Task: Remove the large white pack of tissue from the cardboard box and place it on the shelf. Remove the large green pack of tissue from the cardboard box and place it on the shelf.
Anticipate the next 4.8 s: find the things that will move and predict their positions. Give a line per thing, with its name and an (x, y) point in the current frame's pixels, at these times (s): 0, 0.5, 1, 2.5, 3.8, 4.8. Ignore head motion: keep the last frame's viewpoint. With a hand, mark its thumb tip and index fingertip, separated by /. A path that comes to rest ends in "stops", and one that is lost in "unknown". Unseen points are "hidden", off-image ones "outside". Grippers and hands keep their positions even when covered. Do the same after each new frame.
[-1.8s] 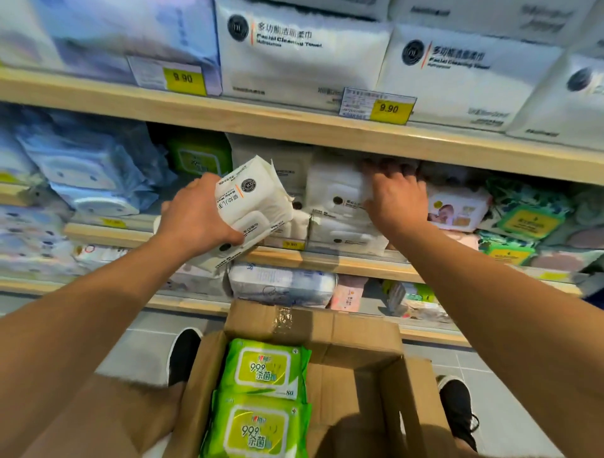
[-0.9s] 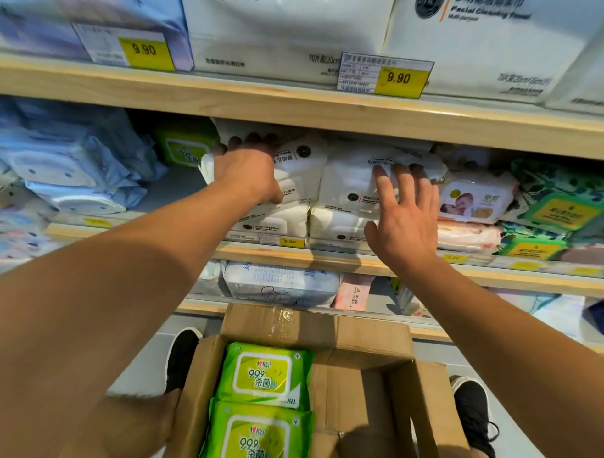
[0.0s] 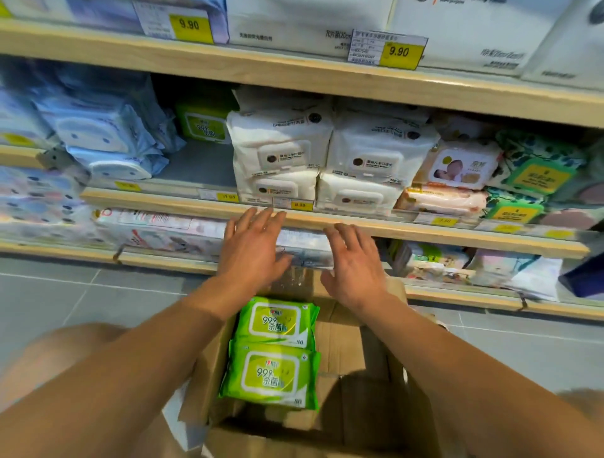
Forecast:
green pack of wet wipes: (270, 375) (270, 375) (269, 381) (360, 369) (334, 290) (166, 145)
green pack of wet wipes: (277, 322) (277, 322) (277, 322) (282, 325) (214, 305) (76, 224)
left hand: (290, 254)/(282, 209) (258, 369)/(262, 323) (244, 390)/(249, 344) (297, 340)/(291, 302) (225, 332)/(237, 255) (104, 238)/(84, 177)
right hand: (323, 274)/(329, 230) (296, 377)/(291, 333) (288, 388)/(285, 349) (355, 388)/(381, 350) (326, 314)/(358, 268) (172, 165)/(179, 114)

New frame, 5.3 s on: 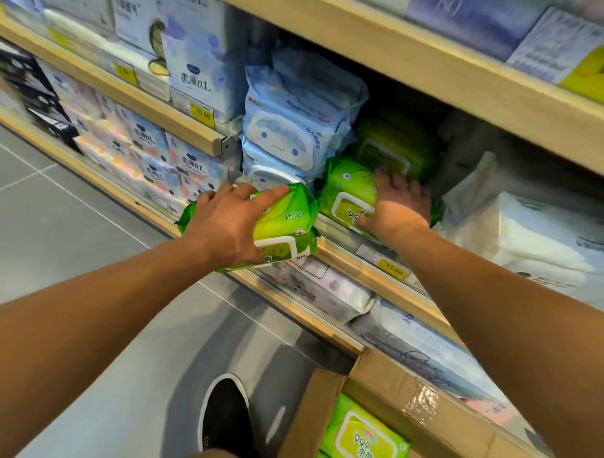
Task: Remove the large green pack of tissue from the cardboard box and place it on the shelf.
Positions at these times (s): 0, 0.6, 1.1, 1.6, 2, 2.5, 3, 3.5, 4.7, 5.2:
green pack of wet wipes: (363, 198) (411, 239) (411, 239) (411, 239) (391, 230) (402, 228) (388, 210) (385, 203) (394, 222) (394, 222)
green pack of wet wipes: (255, 227) (373, 182) (411, 174) (408, 175) (403, 173) (406, 171) (408, 163) stops
left hand: (271, 254)/(285, 178) (364, 220)/(426, 142) (400, 200)/(428, 161) (378, 243)/(398, 183) (383, 233)/(360, 188) (431, 178)/(347, 173) (416, 179)/(362, 190) (442, 192)/(381, 150) (433, 257)/(445, 194) outside/(425, 415)
right hand: (355, 219)/(379, 168) (473, 277)/(510, 214) (471, 276)/(518, 217) (471, 288)/(521, 227) (466, 285)/(519, 227) (465, 283)/(516, 228) (465, 282)/(514, 228) (468, 284)/(515, 228) (483, 324)/(530, 259) outside/(479, 451)

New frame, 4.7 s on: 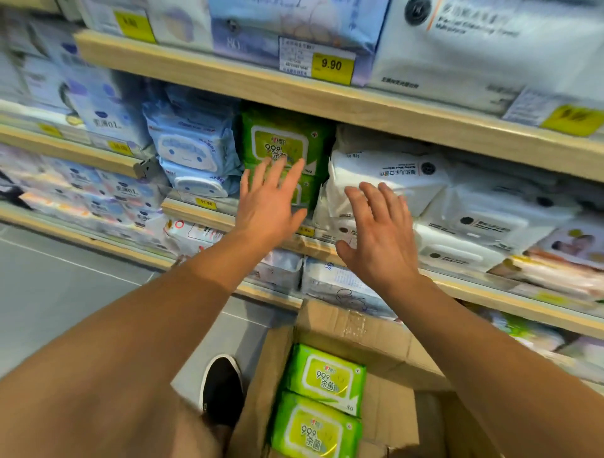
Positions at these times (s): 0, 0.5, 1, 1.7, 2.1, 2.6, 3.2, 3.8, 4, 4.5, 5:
green pack of wet wipes: (316, 432) (316, 432) (316, 432) outside outside (410, 455) (419, 414) (363, 293) (314, 256) (275, 185) (280, 189)
green pack of wet wipes: (327, 379) (327, 379) (327, 379) (327, 379) (329, 379) (318, 398) (330, 401) (243, 316) (197, 293) (194, 249) (206, 229)
left hand: (304, 206)/(296, 159) (338, 371)/(336, 323) (326, 443)/(332, 395) outside/(320, 439) (336, 388)/(333, 364) (337, 427)/(342, 388) (346, 442)/(348, 376) (257, 363)/(247, 284) (214, 327)/(198, 256) (212, 269)/(192, 214) (223, 247)/(201, 197)
right hand: (338, 239)/(351, 187) (365, 387)/(372, 333) (370, 443)/(372, 396) outside/(323, 422) outside/(371, 428) outside/(449, 450) (432, 451)/(464, 414) (361, 352)/(395, 306) (305, 308)/(339, 252) (265, 209)/(277, 161) (272, 210)/(283, 168)

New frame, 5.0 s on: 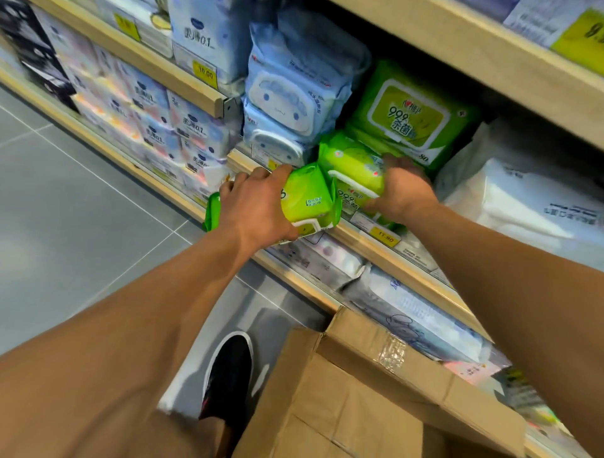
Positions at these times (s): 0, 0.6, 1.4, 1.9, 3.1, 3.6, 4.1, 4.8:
green pack of wet wipes: (359, 178) (391, 199) (373, 198) stops
green pack of wet wipes: (278, 203) (319, 169) (419, 151) (397, 143) (393, 133) (394, 129) (404, 139) (404, 139)
left hand: (300, 234)/(290, 165) (339, 207)/(336, 121) (406, 157)/(410, 109) (357, 135)/(390, 105) (347, 189)/(380, 119) (354, 185)/(384, 117) (440, 220)/(476, 153) (516, 236)/(564, 208)
right hand: (360, 204)/(387, 158) (403, 223)/(415, 175) (457, 233)/(488, 179) (426, 175)/(437, 126) (392, 199)/(406, 123) (402, 185)/(410, 120) (491, 278)/(528, 221) outside

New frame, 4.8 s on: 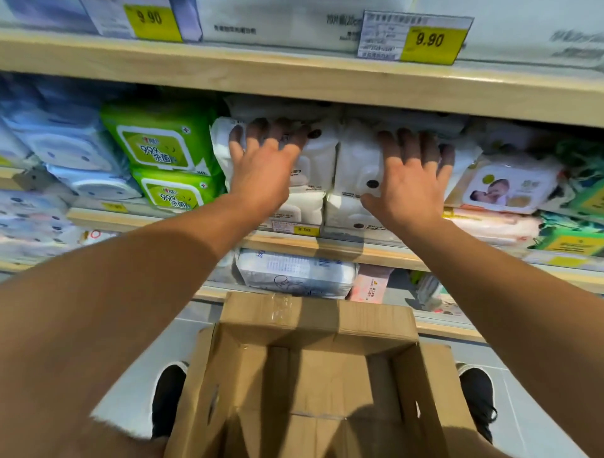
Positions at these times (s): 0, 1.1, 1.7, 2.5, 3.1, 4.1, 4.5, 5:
white pack of wet wipes: (278, 156) (275, 152) (274, 151) (275, 149) (282, 149) (246, 145) (246, 145) hidden
left hand: (278, 172)/(296, 135) (291, 184)/(281, 126) (293, 201)/(286, 142) (296, 208)/(304, 164) (310, 171)/(311, 127) (464, 333)/(465, 280) (477, 348)/(480, 306) (475, 333)/(482, 298)
right hand: (364, 189)/(388, 145) (364, 215)/(385, 138) (369, 215)/(388, 142) (372, 216)/(371, 163) (363, 182)/(375, 131) (535, 337)/(552, 278) (520, 349)/(526, 305) (487, 331)/(493, 296)

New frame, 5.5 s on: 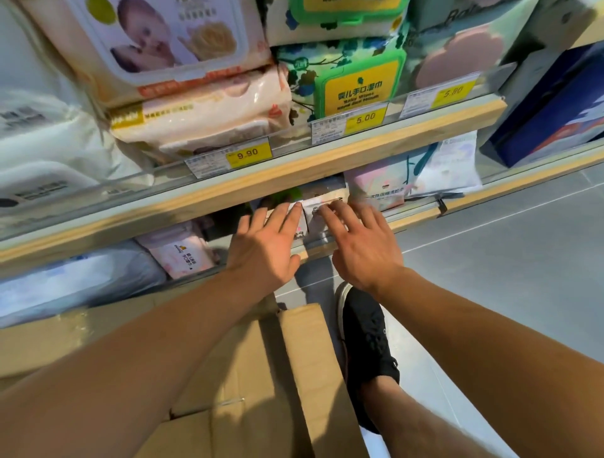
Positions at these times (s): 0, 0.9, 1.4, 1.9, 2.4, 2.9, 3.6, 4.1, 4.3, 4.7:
small cartoon-printed tissue pack: (288, 217) (268, 223) (266, 222) (289, 215) (289, 214) (282, 215) (280, 216) (268, 235) stops
small cartoon-printed tissue pack: (326, 206) (314, 213) (310, 212) (325, 206) (326, 208) (322, 201) (319, 201) (316, 225) stops
left hand: (295, 256)/(291, 206) (285, 262)/(272, 210) (289, 253)/(275, 211) (308, 233)/(311, 191) (306, 233)/(304, 188) (303, 256)/(288, 207) (302, 248)/(287, 205) (265, 309)/(254, 243) (214, 408)/(197, 308) unknown
right hand: (335, 249)/(326, 203) (309, 252)/(295, 202) (307, 249)/(296, 197) (332, 248)/(327, 192) (336, 247)/(337, 188) (322, 255)/(318, 194) (315, 248)/(314, 193) (312, 331)/(309, 263) (280, 417)/(278, 317) outside

